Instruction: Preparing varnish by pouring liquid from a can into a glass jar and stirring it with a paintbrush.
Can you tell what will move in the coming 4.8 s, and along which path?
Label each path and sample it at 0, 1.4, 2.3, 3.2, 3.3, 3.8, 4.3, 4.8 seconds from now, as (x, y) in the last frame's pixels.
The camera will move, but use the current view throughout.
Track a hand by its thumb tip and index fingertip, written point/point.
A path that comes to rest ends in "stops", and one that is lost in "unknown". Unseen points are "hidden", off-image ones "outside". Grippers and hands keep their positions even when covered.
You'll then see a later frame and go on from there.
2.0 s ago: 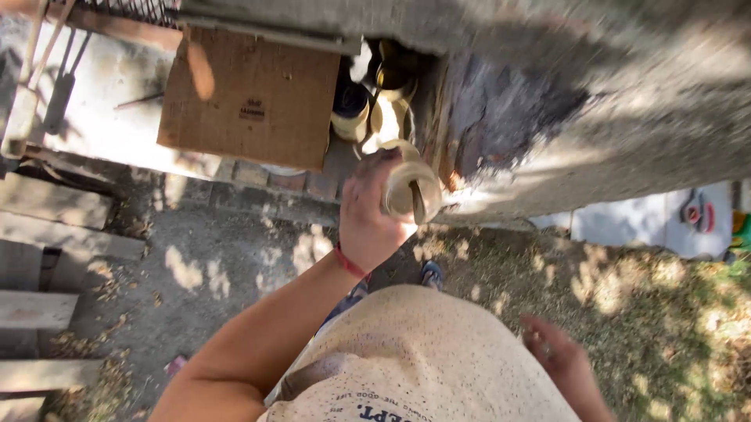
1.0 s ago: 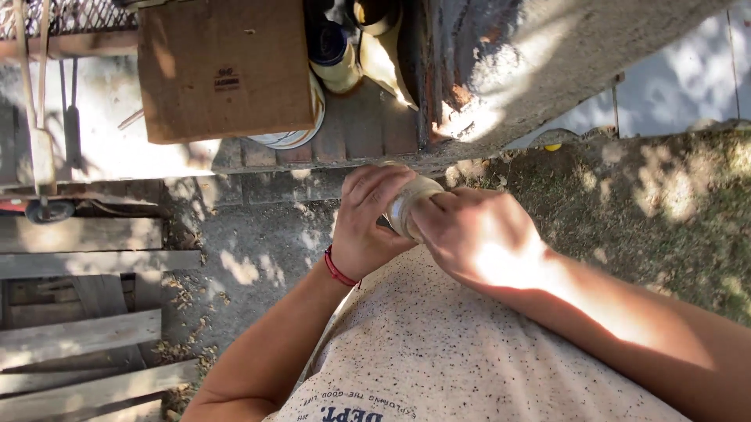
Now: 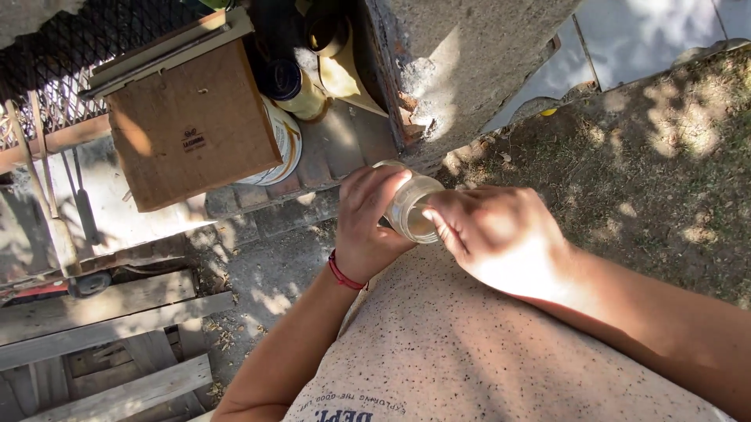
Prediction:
glass jar: (410, 204) (496, 218) outside outside outside outside outside (456, 398)
wooden-handled paintbrush: (422, 218) (549, 189) (609, 411) outside outside outside outside outside
left hand: (437, 223)/(405, 176) (534, 233)/(461, 191) outside outside outside outside outside (484, 419)/(437, 368)
right hand: (432, 215)/(439, 213) (623, 144)/(594, 162) (655, 374)/(658, 383) outside outside outside outside outside

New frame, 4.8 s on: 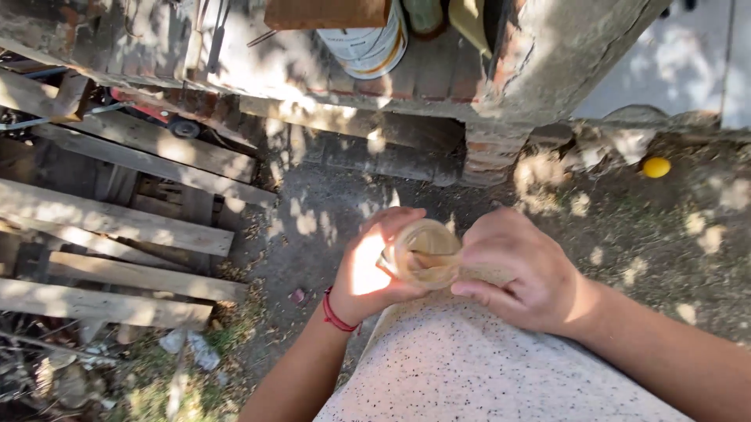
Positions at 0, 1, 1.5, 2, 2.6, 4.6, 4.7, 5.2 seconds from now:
glass jar: (421, 252) (465, 203) (451, 221) (442, 235) (288, 240) (279, 33) stops
wooden-handled paintbrush: (437, 260) (436, 240) (435, 231) hidden hidden (279, 34) stops
left hand: (436, 284)/(419, 219) (482, 232)/(465, 165) (469, 242)/(447, 180) (460, 257)/(436, 200) (318, 256)/(279, 210) outside outside outside
right hand: (451, 286)/(441, 279) (491, 243)/(480, 237) (488, 266)/(481, 251) (467, 251)/(474, 257) (295, 259)/(296, 261) (295, 311)/(298, 320) (287, 308)/(293, 315) (283, 317)/(298, 314)

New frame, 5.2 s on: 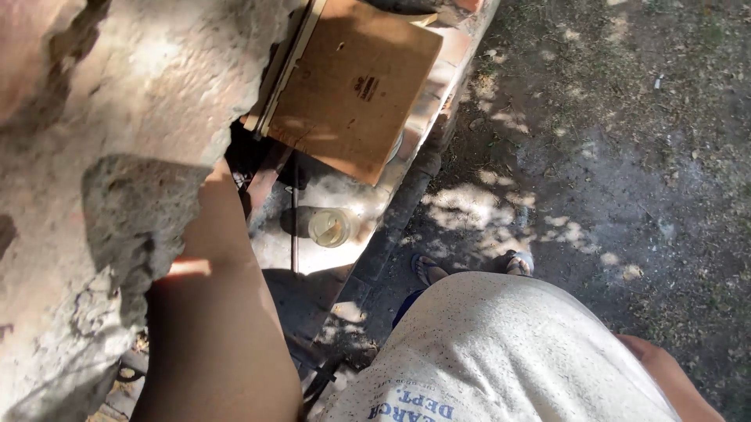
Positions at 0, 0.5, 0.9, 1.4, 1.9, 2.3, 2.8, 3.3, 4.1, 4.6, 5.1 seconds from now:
glass jar: (330, 227) (330, 227) (330, 227) (330, 227) (330, 227) (330, 227) (330, 227) (341, 229) (327, 266) stops
green metal can: hidden (203, 268) (442, 291) (610, 279) (475, 292) (436, 290) (427, 284) (470, 259) (435, 291) (413, 290) (441, 274)
red cap: hidden hidden (399, 296) (566, 266) (433, 314) (405, 311) (374, 308) (440, 233) (381, 357) (336, 325) (261, 277)
left hand: (158, 135)/(167, 106) (219, 287)/(194, 303) (474, 338)/(376, 287) (628, 378)/(562, 243) (446, 326)/(440, 297) (382, 293)/(377, 317) (365, 283)/(366, 321) (345, 248)/(314, 198) (379, 373)/(383, 346) (325, 326)/(330, 313) (267, 284)/(255, 278)
right hand: (623, 355)/(614, 339) (604, 279)/(588, 264) (547, 254)/(504, 236) (707, 240)/(572, 227) (532, 264)/(474, 256) (479, 304)/(448, 229) (467, 295)/(439, 223) (540, 248)/(478, 246) (488, 296)/(440, 230) (460, 303)/(429, 231) (501, 273)/(451, 242)

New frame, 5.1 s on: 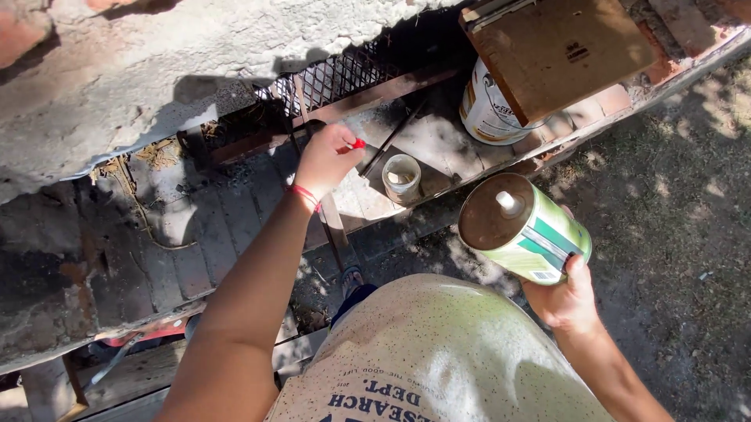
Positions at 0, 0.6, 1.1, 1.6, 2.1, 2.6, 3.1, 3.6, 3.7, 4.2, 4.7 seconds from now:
green metal can: (524, 230) (538, 209) (555, 239) (465, 183) (398, 101) (397, 123) (398, 145) (399, 149) stops
red cap: (358, 144) (446, 94) (527, 57) (527, 57) (527, 57) hidden hidden hidden hidden hidden hidden
left hand: (359, 152)/(351, 142) (447, 104)/(446, 79) (517, 74)/(529, 34) (408, 145)/(456, 200) (384, 125)/(373, 96) (384, 161)/(354, 94) (414, 166)/(383, 115) (410, 156)/(398, 140) (408, 156)/(398, 143) (413, 154)/(396, 147) (416, 157)/(404, 141)
right hand: (588, 252)/(553, 210) (604, 237)/(572, 193) (610, 276)/(593, 225) (534, 172)/(484, 133) (420, 118)/(428, 79) (398, 155)/(416, 97) (392, 161)/(401, 121) (390, 162)/(394, 135) (391, 162)/(394, 133) (397, 162)/(399, 139) (401, 163)/(405, 137)

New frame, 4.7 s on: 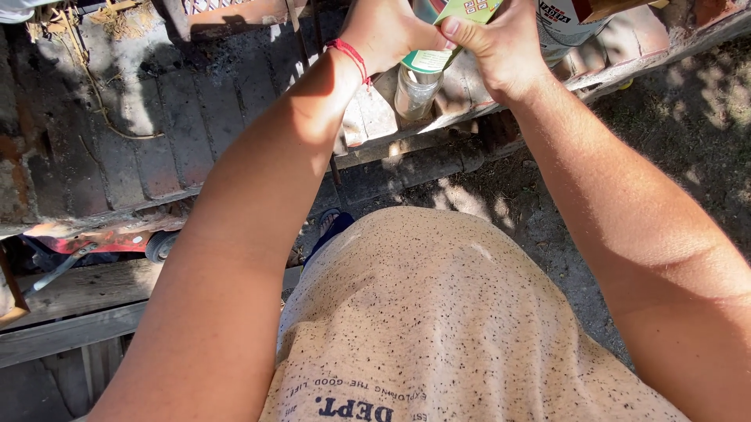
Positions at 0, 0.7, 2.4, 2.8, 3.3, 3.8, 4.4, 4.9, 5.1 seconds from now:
left hand: (450, 42)/(440, 18) (447, 40)/(440, 16) (451, 45)/(439, 17) (453, 40)/(440, 22) (453, 43)/(406, 31) (456, 39)/(428, 28) (453, 39)/(442, 17) stops

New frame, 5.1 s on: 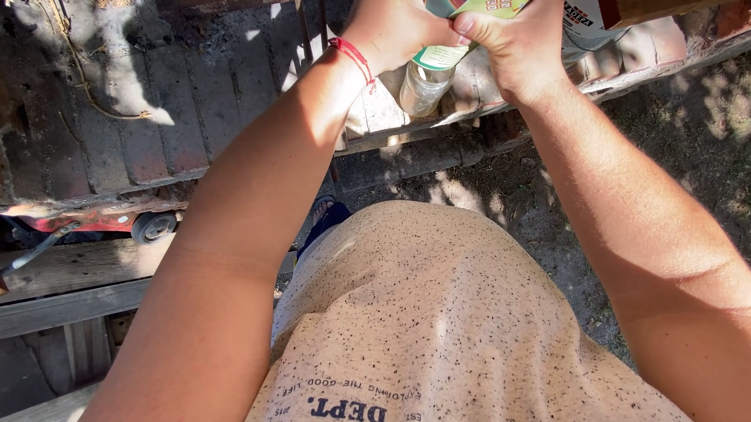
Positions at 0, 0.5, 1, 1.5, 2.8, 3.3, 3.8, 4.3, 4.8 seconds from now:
green metal can: (461, 19) (463, 18) (465, 15) (469, 14) outside outside outside outside outside
left hand: (464, 39)/(456, 15) (468, 36)/(456, 15) (465, 36)/(461, 15) (468, 37)/(468, 9) outside outside outside outside outside
right hand: (455, 21)/outside (460, 18)/outside (462, 15)/outside (465, 15)/outside outside outside outside outside outside

